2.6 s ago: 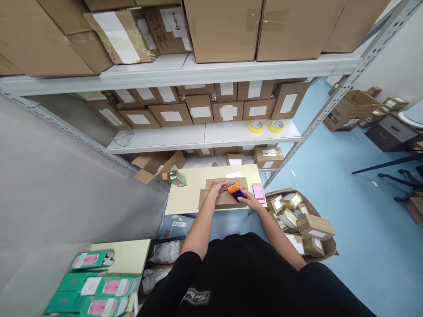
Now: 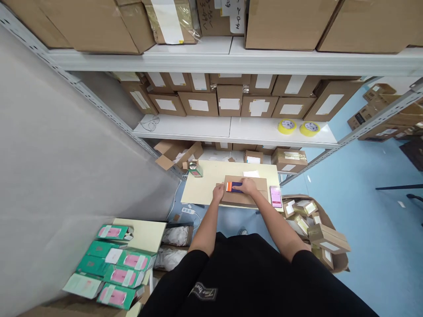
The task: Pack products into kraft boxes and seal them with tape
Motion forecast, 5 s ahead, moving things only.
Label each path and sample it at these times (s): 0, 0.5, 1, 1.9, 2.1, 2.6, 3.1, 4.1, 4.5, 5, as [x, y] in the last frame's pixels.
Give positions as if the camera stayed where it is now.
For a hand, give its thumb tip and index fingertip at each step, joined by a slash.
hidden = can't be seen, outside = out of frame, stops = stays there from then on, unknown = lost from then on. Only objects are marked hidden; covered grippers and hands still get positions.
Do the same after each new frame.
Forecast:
brown kraft shipping box: [245, 192] [247, 191] [246, 190] [245, 189] [244, 189] [230, 189] [228, 190] [221, 196] [217, 181] [216, 183]
orange and blue tape dispenser: [233, 187] [243, 188] [284, 191] [275, 191] [269, 190] [260, 188] [257, 193] [254, 198] stops
left hand: [223, 184]/[223, 188] [226, 182]/[228, 187] [224, 183]/[226, 186] [223, 183]/[224, 186] [221, 183]/[222, 186] [215, 186]/[211, 186] [212, 186]/[207, 185] [200, 181]/[202, 185] [200, 177]/[201, 175] [206, 186]/[203, 178]
right hand: [231, 187]/[241, 186] [239, 188]/[248, 186] [283, 186]/[292, 190] [274, 191]/[277, 197] [266, 191]/[270, 196] [259, 194]/[260, 193] [257, 190]/[255, 192] [245, 190]/[246, 195] [242, 187]/[241, 182] [232, 192]/[235, 188]

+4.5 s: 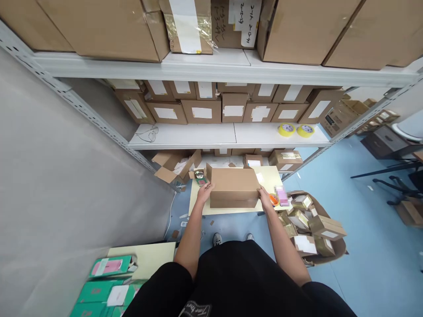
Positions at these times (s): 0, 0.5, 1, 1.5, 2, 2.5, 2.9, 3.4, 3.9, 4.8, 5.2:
left hand: [213, 184]/[212, 182] [218, 193]/[213, 185] [218, 199]/[213, 189] [223, 195]/[224, 182] [222, 198]/[223, 186] [223, 197]/[221, 197] [225, 200]/[225, 196] [220, 200]/[228, 198] [224, 214]/[229, 203] [227, 204]/[226, 202] [226, 213]/[225, 210]
right hand: [259, 188]/[254, 184] [247, 195]/[248, 191] [253, 202]/[256, 188] [242, 191]/[239, 184] [254, 189]/[258, 184] [251, 192]/[256, 184] [250, 187]/[249, 178] [254, 168]/[255, 170] [251, 167]/[252, 167] [249, 172]/[252, 169] [243, 178]/[244, 169]

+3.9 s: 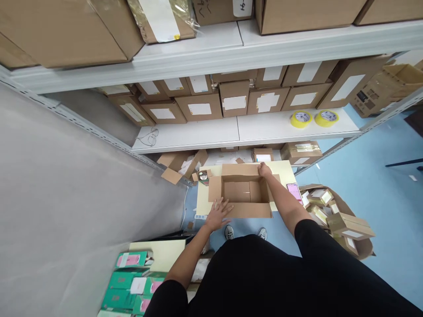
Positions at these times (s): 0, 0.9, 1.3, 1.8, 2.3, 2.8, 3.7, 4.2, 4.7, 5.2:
brown kraft shipping box: [243, 189] [245, 189] [239, 196] [226, 238] outside outside outside outside outside [228, 287]
bunch of white paper strips: hidden hidden hidden hidden hidden hidden outside outside outside [234, 282]
left hand: [228, 218]/[233, 206] [232, 207]/[231, 204] [230, 217]/[229, 215] [228, 268]/[226, 268] outside outside outside outside outside [238, 314]/[236, 314]
right hand: [258, 165]/[260, 164] [256, 172]/[258, 167] [248, 181]/[248, 171] [215, 225]/[210, 213] outside outside outside outside outside [232, 289]/[222, 279]

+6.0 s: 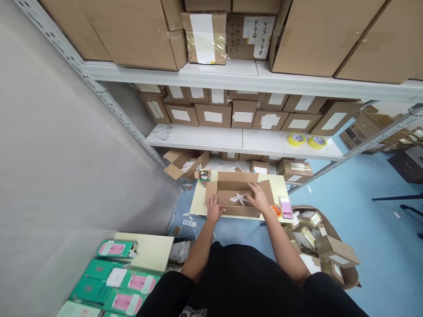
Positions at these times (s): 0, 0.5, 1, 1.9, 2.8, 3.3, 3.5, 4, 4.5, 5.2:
brown kraft shipping box: [238, 195] [236, 193] [236, 193] [236, 193] [236, 193] [236, 193] [236, 193] [237, 191] [236, 191] [227, 193]
green product carton: [205, 177] [205, 177] [202, 178] [194, 168] [240, 178] [233, 192] [232, 193] [232, 195] [230, 194] [224, 200]
left hand: [224, 211]/[224, 208] [208, 192]/[208, 184] [202, 181]/[196, 170] [193, 172]/[192, 161] [233, 185]/[225, 167] [224, 188]/[220, 176] [224, 194]/[223, 185] [224, 208]/[224, 195] [224, 207]/[224, 207] [221, 218]/[221, 218]
right hand: [247, 194]/[247, 184] [211, 181]/[215, 171] [201, 177]/[200, 173] [208, 173]/[208, 161] [254, 187]/[258, 173] [253, 188]/[258, 177] [251, 187]/[254, 175] [238, 192]/[239, 180] [239, 190]/[241, 178] [240, 192]/[236, 178]

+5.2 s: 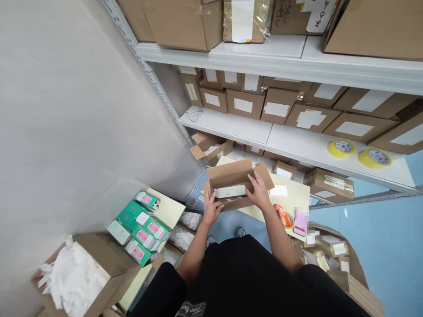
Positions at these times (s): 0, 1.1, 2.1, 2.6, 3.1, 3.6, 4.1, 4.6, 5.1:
brown kraft shipping box: [234, 186] [128, 314] outside outside outside outside outside [167, 240] [228, 192]
green product carton: [231, 191] outside outside outside outside outside outside [164, 251] [222, 196]
bunch of white paper strips: hidden hidden hidden hidden [82, 285] [79, 311] outside [161, 245] [221, 190]
left hand: [223, 206]/[223, 205] outside outside outside outside outside outside [171, 268]/[172, 266] [216, 211]/[217, 211]
right hand: [247, 189]/[247, 174] [104, 303]/[89, 294] [100, 286]/[98, 285] [89, 288]/[77, 285] [89, 286]/[88, 287] [76, 316]/outside outside/[96, 309] [172, 238]/[168, 227] [240, 193]/[240, 184]

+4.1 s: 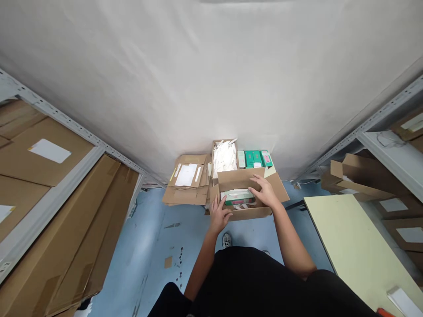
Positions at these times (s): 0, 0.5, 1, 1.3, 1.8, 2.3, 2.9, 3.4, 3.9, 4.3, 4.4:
brown kraft shipping box: [245, 194] [305, 196] [379, 229] [394, 238] [387, 233] [374, 238] [376, 233] [380, 233] [380, 233] [374, 232] [368, 230]
green product carton: [238, 197] [300, 200] [371, 225] [387, 231] [393, 228] [393, 228] [393, 228] [393, 228] [393, 228] hidden hidden
bunch of white paper strips: [237, 192] [298, 193] [371, 219] [390, 229] [394, 226] [394, 226] [394, 226] hidden hidden hidden hidden
left hand: [231, 214]/[232, 213] [282, 211]/[280, 211] [336, 223]/[336, 224] [351, 224]/[351, 225] [349, 201]/[345, 190] [336, 221]/[356, 218] [334, 216]/[351, 219] [354, 209]/[356, 198] [407, 218]/[399, 214] [372, 216]/[361, 203] [373, 216]/[363, 205]
right hand: [250, 188]/[249, 180] [320, 201]/[318, 191] [413, 249]/[415, 242] outside outside [418, 290]/outside [380, 252]/[380, 257] [393, 268]/[391, 279] [384, 268]/[400, 276] [388, 270]/[402, 281] [396, 281]/[413, 295]

